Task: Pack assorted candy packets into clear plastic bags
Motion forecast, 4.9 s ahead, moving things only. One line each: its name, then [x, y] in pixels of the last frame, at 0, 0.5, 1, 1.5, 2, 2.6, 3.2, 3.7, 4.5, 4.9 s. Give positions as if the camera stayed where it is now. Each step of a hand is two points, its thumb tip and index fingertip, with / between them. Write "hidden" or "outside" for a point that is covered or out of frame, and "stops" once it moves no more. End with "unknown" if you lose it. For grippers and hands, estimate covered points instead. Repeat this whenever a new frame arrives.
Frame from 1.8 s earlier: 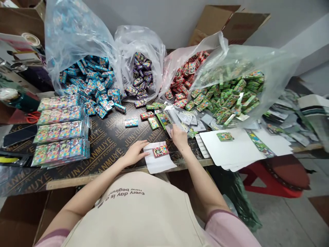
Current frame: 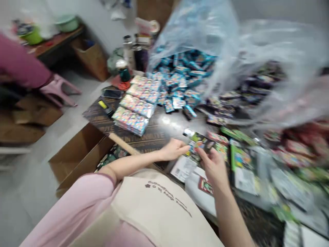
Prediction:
clear plastic bag with printed header: [190, 156] [186, 154] [179, 161] [181, 167] [179, 168] [184, 164] [184, 159] [185, 164] [189, 167] [184, 163]
left hand: [189, 146]/[177, 151] [179, 157]/[178, 150] [182, 144]/[181, 149] [193, 156]/[191, 155] [188, 157]/[186, 158] [182, 139]/[184, 140] [191, 146]/[189, 143] [190, 151]/[189, 150] [189, 157]/[188, 157] [184, 148]/[187, 150]
right hand: [192, 151]/[192, 147] [183, 158]/[189, 157] [196, 151]/[196, 148] [202, 164]/[203, 159] unknown

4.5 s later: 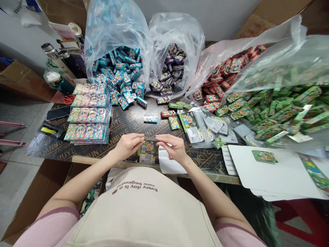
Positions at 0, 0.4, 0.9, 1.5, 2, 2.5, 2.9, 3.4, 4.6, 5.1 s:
clear plastic bag with printed header: [148, 150] [144, 149] [142, 142] [137, 140] [131, 138] [134, 136] [131, 139] [130, 141] [133, 136] [132, 135]
blue candy packet: [151, 119] [151, 119] [151, 119] [152, 119] [155, 122] [152, 135] [147, 137] hidden hidden hidden
purple candy packet: [163, 100] [163, 100] [163, 100] [163, 100] [163, 100] [163, 100] [163, 98] [149, 123] [152, 135] hidden
left hand: [144, 142]/[146, 142] [140, 136]/[143, 136] [123, 137]/[123, 131] [145, 149]/[149, 133] [144, 144]/[148, 128] [145, 143]/[147, 120] [143, 144]/[153, 132] [141, 147]/[147, 133] [145, 143]/[145, 120] [145, 143]/[143, 120]
right hand: [158, 143]/[155, 141] [150, 152]/[152, 134] [145, 134]/[142, 133] [153, 128]/[152, 113] [155, 129]/[154, 115] [153, 144]/[151, 125] [162, 106]/[165, 95] [149, 127]/[144, 116] [153, 144]/[151, 125] [160, 120]/[168, 110]

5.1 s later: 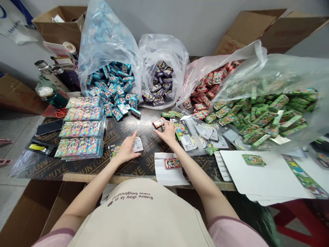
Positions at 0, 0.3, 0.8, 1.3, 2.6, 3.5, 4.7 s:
clear plastic bag with printed header: [126, 148] [126, 151] [127, 150] [126, 151] [129, 150] [128, 150] [143, 154]
red candy packet: [158, 123] [149, 124] [143, 125] [148, 133] [144, 146] hidden hidden
green candy packet: [167, 130] [167, 130] [167, 130] [167, 130] [159, 133] [157, 135] hidden
left hand: [139, 154]/[137, 131] [139, 157]/[139, 136] [139, 156]/[140, 136] [139, 156]/[140, 137] [141, 156]/[148, 146] [138, 157]/[139, 137] [139, 142]/[140, 140]
right hand: [154, 130]/[160, 120] [155, 131]/[157, 120] [147, 130]/[144, 120] [154, 141]/[147, 126] [160, 138]/[161, 128] [163, 143]/[155, 128] [146, 133]/[148, 130]

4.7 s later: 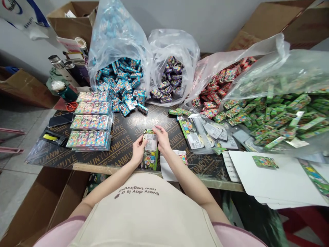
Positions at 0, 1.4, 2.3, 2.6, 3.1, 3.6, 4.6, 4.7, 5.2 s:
clear plastic bag with printed header: [150, 150] [149, 153] [150, 153] [150, 153] [150, 155] [149, 155] [138, 148] [137, 148] [135, 148]
left hand: [147, 138]/[147, 135] [151, 137]/[150, 139] [151, 138]/[155, 138] [151, 138]/[155, 138] [151, 141]/[152, 142] [152, 141]/[150, 139] [142, 161]/[150, 152] [143, 161]/[149, 152] [142, 162]/[148, 156]
right hand: [153, 129]/[156, 126] [158, 136]/[155, 137] [179, 152]/[177, 155] [182, 152]/[180, 155] [156, 137]/[160, 138] [149, 139]/[153, 138] [183, 156]/[184, 155] [183, 155]/[183, 153] [185, 154]/[182, 156]

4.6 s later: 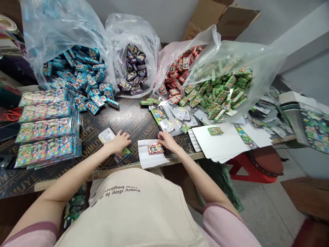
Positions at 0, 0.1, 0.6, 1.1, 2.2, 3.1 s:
clear plastic bag with printed header: [115, 145] [113, 145] [111, 146] [121, 143] [122, 149] [117, 152]
small white paper sheet: [153, 154] [153, 154] [149, 153] [146, 154] stops
left hand: [120, 157]/[127, 145] [121, 156]/[126, 146] [121, 157]/[126, 150] [121, 133]/[123, 127] [121, 139]/[121, 139] [118, 139]/[115, 140]
right hand: [158, 141]/[158, 140] [158, 140]/[157, 139] [159, 139]/[157, 142] [153, 129]/[155, 123] [131, 138]/[131, 133] [112, 138]/[119, 137]

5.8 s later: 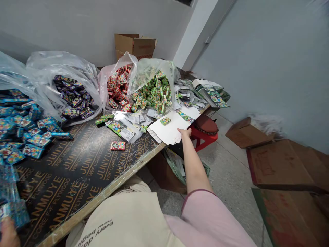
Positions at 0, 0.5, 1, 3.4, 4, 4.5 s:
white folding carton with colourful print: [175, 123] [177, 116] [180, 105] [89, 157] [90, 159] [88, 160]

